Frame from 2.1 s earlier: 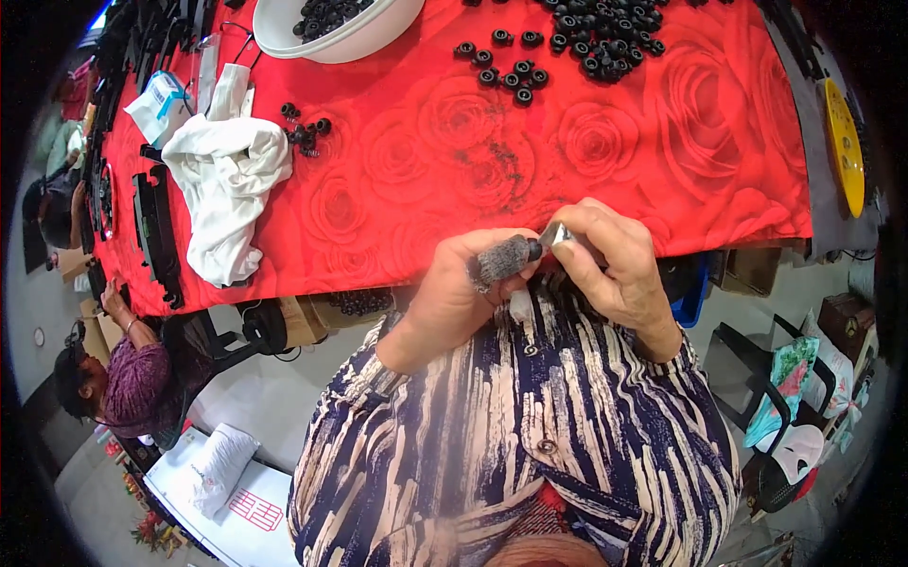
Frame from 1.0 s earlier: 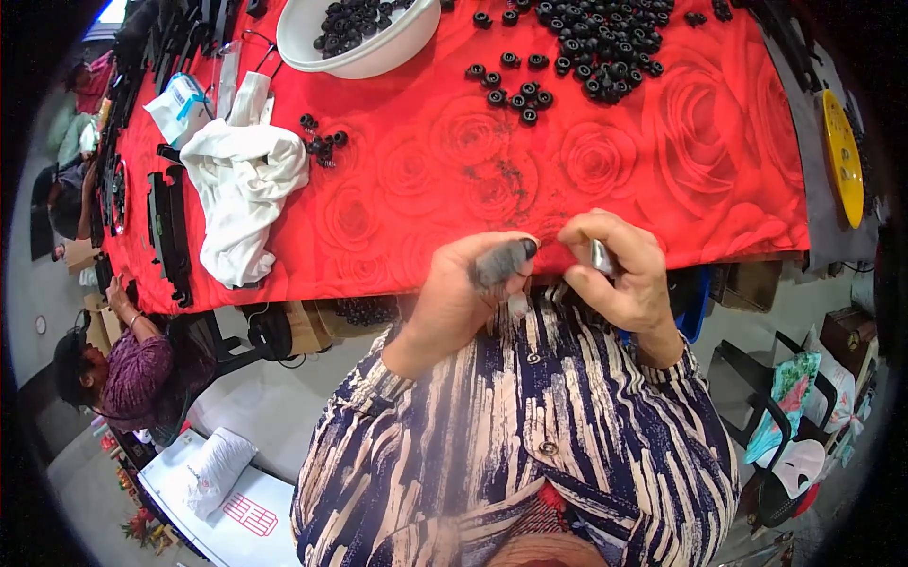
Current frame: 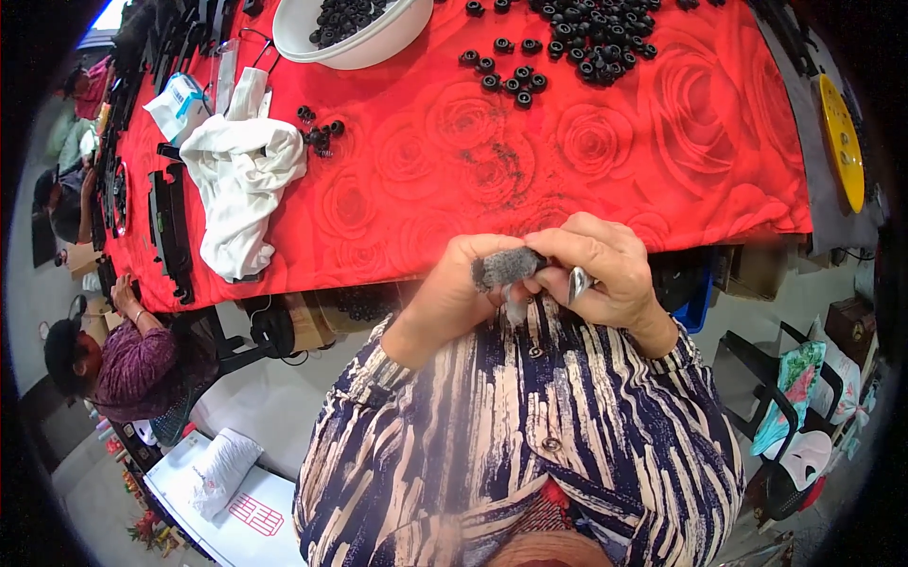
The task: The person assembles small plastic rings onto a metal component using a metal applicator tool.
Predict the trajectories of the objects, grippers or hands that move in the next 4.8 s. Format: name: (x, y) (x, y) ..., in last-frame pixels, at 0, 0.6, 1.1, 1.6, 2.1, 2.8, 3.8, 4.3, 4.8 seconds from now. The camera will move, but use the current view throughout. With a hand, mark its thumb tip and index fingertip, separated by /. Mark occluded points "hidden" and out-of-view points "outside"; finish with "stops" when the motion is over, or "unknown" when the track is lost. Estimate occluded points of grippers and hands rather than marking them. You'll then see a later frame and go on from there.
metal blade tool: (577, 283) (581, 303) (559, 223) (553, 230) (542, 253) (561, 289) (587, 216) (592, 207) (578, 274)
small black plastic ring: (539, 259) (538, 244) (536, 238) (535, 244) (526, 233) (513, 232) hidden hidden hidden
small black plastic ring: (468, 58) (468, 58) (468, 58) (468, 58) (468, 58) (468, 58) (471, 57) (494, 137) (535, 245)
left hand: (515, 253)/(537, 253) (515, 252)/(533, 231) (514, 247)/(536, 229) (512, 248)/(534, 231) (503, 235)/(526, 227) (482, 236)/(498, 227) (462, 73)/(469, 53) (473, 139)/(487, 136) (518, 247)/(538, 234)
right hand: (542, 267)/(536, 240) (542, 262)/(551, 248) (563, 237)/(557, 211) (557, 246)/(552, 219) (554, 263)/(550, 239) (539, 254)/(543, 234) (565, 205)/(576, 188) (573, 202)/(575, 174) (539, 259)/(536, 225)

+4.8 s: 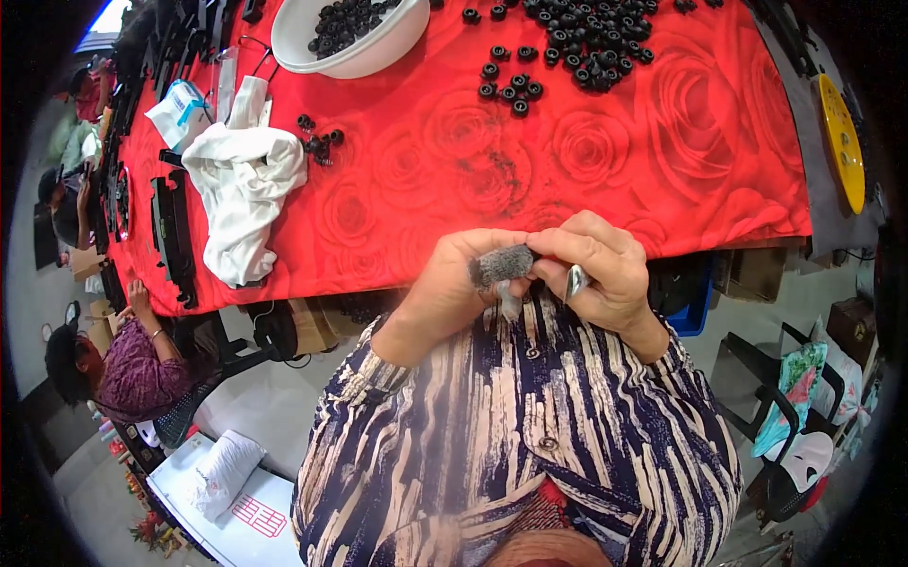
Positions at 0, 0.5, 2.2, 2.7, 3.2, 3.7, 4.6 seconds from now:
metal blade tool: (575, 282) (590, 330) (561, 264) (537, 306) (566, 244) (573, 301) (584, 223)
small black plastic ring: (532, 254) (545, 289) (542, 273) (520, 241) (524, 243) (534, 278) (522, 245)
left hand: (516, 255)/(536, 242) (534, 290)/(553, 282) (531, 284)/(550, 268) (507, 250)/(529, 240) (520, 263)/(517, 230) (522, 276)/(537, 274) (508, 256)/(517, 237)
right hand: (536, 267)/(533, 234) (547, 304)/(549, 273) (565, 274)/(563, 251) (558, 303)/(553, 281) (527, 254)/(534, 230) (535, 291)/(531, 265) (576, 221)/(579, 189)

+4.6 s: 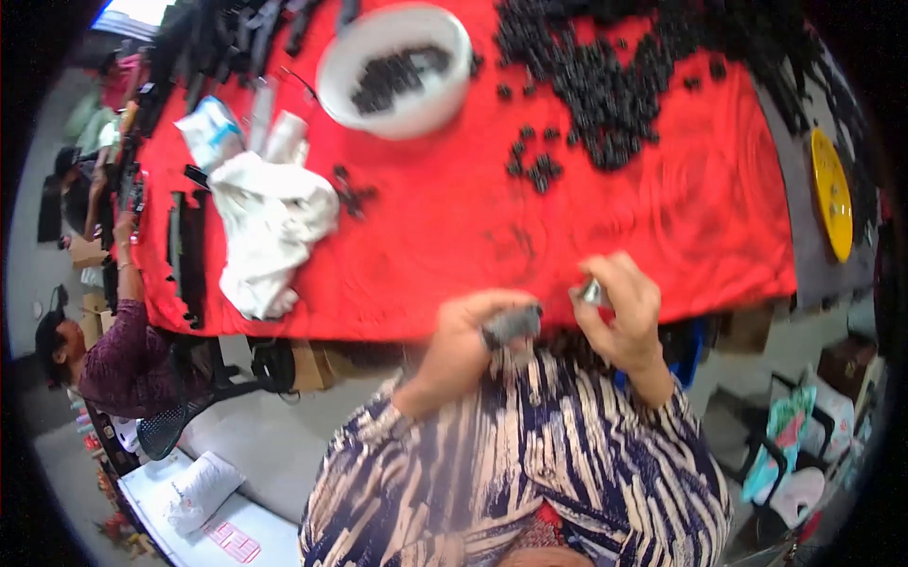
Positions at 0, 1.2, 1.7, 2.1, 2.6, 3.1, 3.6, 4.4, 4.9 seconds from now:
metal blade tool: (590, 292) (593, 270) (613, 308) (567, 349) (587, 333) (593, 329) (593, 332) (587, 310) (563, 300)
small black plastic ring: (515, 169) (520, 175) (522, 254) (534, 323) (549, 323) (548, 316) (550, 315) (541, 307) (549, 312)
left hand: (522, 319)/(530, 302) (508, 178)/(514, 157) (494, 240)/(506, 234) (522, 320)/(532, 316) (530, 324)/(546, 314) (526, 304)/(547, 299) (531, 318)/(549, 311) (528, 314)/(544, 299) (529, 321)/(547, 302)
right hand: (583, 290)/(588, 263) (581, 275)/(592, 250) (571, 288)/(585, 268) (536, 338)/(537, 316) (546, 336)/(545, 308) (546, 327)/(544, 302) (544, 339)/(543, 308) (558, 328)/(566, 291) (567, 314)/(563, 289)

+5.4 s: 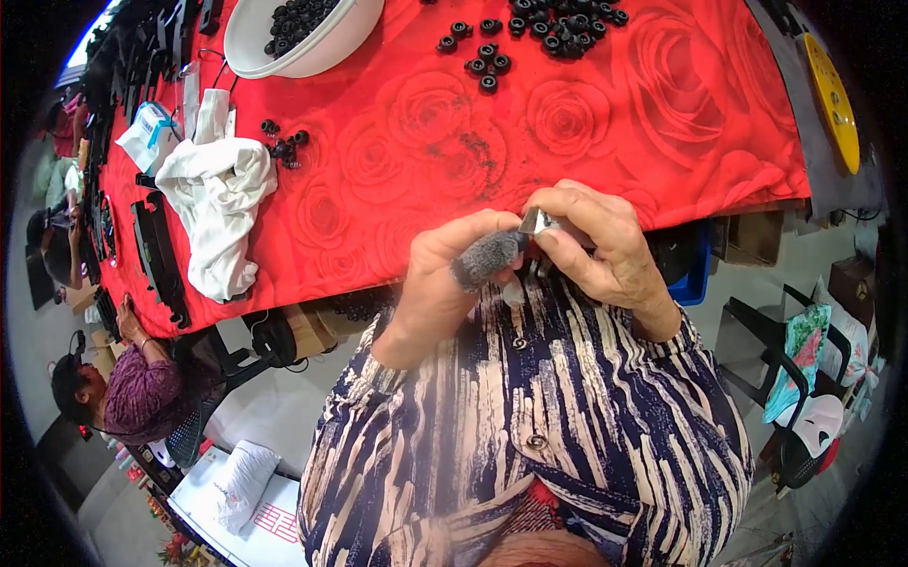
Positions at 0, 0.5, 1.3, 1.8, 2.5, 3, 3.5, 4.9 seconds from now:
metal blade tool: (538, 221) (541, 225) (540, 232) (537, 214) (536, 219) (512, 289) (552, 204) (587, 303)
small black plastic ring: (519, 240) (520, 237) (522, 247) (521, 234) (520, 237) (496, 210) (503, 227) (539, 255)
left hand: (496, 246)/(517, 223) (497, 247)/(517, 221) (501, 247)/(526, 227) (496, 238)/(514, 212) (499, 237)/(519, 220) (477, 214)/(499, 205) (501, 239)/(498, 200) (515, 255)/(544, 246)
right hand: (543, 238)/(535, 210) (544, 240)/(535, 214) (545, 246)/(537, 219) (543, 230)/(534, 204) (542, 235)/(535, 208) (535, 280)/(525, 256) (501, 224)/(509, 202) (531, 281)/(539, 248)

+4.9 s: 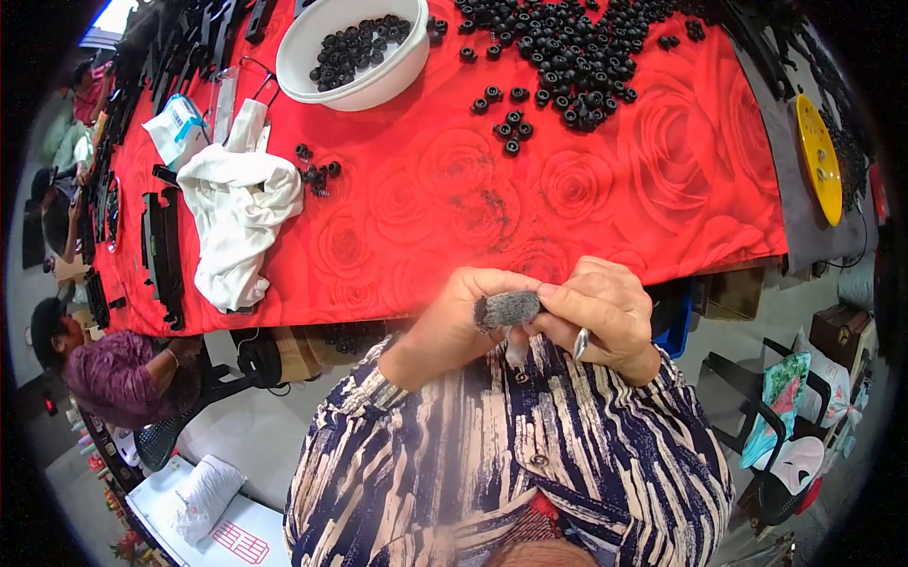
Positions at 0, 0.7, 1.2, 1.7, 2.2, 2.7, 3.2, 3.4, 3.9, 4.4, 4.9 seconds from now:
metal blade tool: (580, 343) (550, 270) (545, 272) (545, 271) (544, 267) (544, 271) (543, 267) (541, 259) (538, 257) (556, 266) (531, 326)
small black plastic ring: (541, 301) (526, 283) (528, 286) (529, 285) (528, 283) (527, 287) (529, 284) (526, 275) (524, 271) (515, 263) (511, 272)
left hand: (520, 299)/(544, 294) (513, 295)/(530, 276) (515, 298)/(532, 277) (513, 294)/(531, 277) (512, 292)/(531, 275) (507, 289)/(529, 277) (505, 284)/(529, 268) (506, 279)/(527, 259) (501, 276)/(521, 256) (494, 260)/(517, 256) (498, 269)/(516, 276)
right hand: (531, 323)/(544, 293) (560, 279)/(548, 256) (551, 283)/(546, 259) (549, 285)/(544, 259) (550, 280)/(544, 257) (550, 284)/(543, 261) (551, 280)/(540, 261) (549, 274)/(540, 255) (546, 271)/(540, 249) (539, 288)/(536, 254) (522, 286)/(522, 269)

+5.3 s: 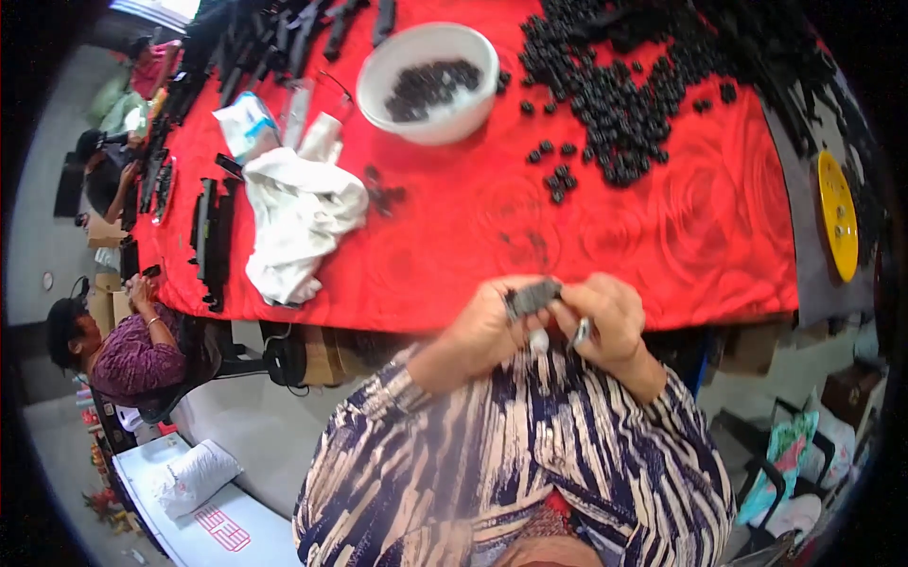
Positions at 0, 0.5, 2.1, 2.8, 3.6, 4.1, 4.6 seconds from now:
metal blade tool: (582, 333) (606, 264) (596, 269) (586, 294) (580, 283) (582, 281) (578, 311)
small black plastic ring: (555, 289) (565, 267) (563, 263) (481, 201) hidden hidden hidden
small black plastic ring: (535, 156) (535, 156) (535, 156) (535, 156) (533, 161) (538, 161) (546, 299)
left hand: (538, 283)/(557, 285) (547, 265)/(566, 256) (543, 255)/(562, 266) (466, 202)/(482, 191) (534, 170)/(524, 155) (537, 174)/(534, 155) (545, 291)/(552, 284)
right hand: (556, 301)/(569, 292) (595, 280)/(596, 251) (576, 282)/(580, 247) (569, 280)/(576, 275) (562, 274)/(572, 265) (567, 269)/(574, 259) (551, 317)/(546, 279)

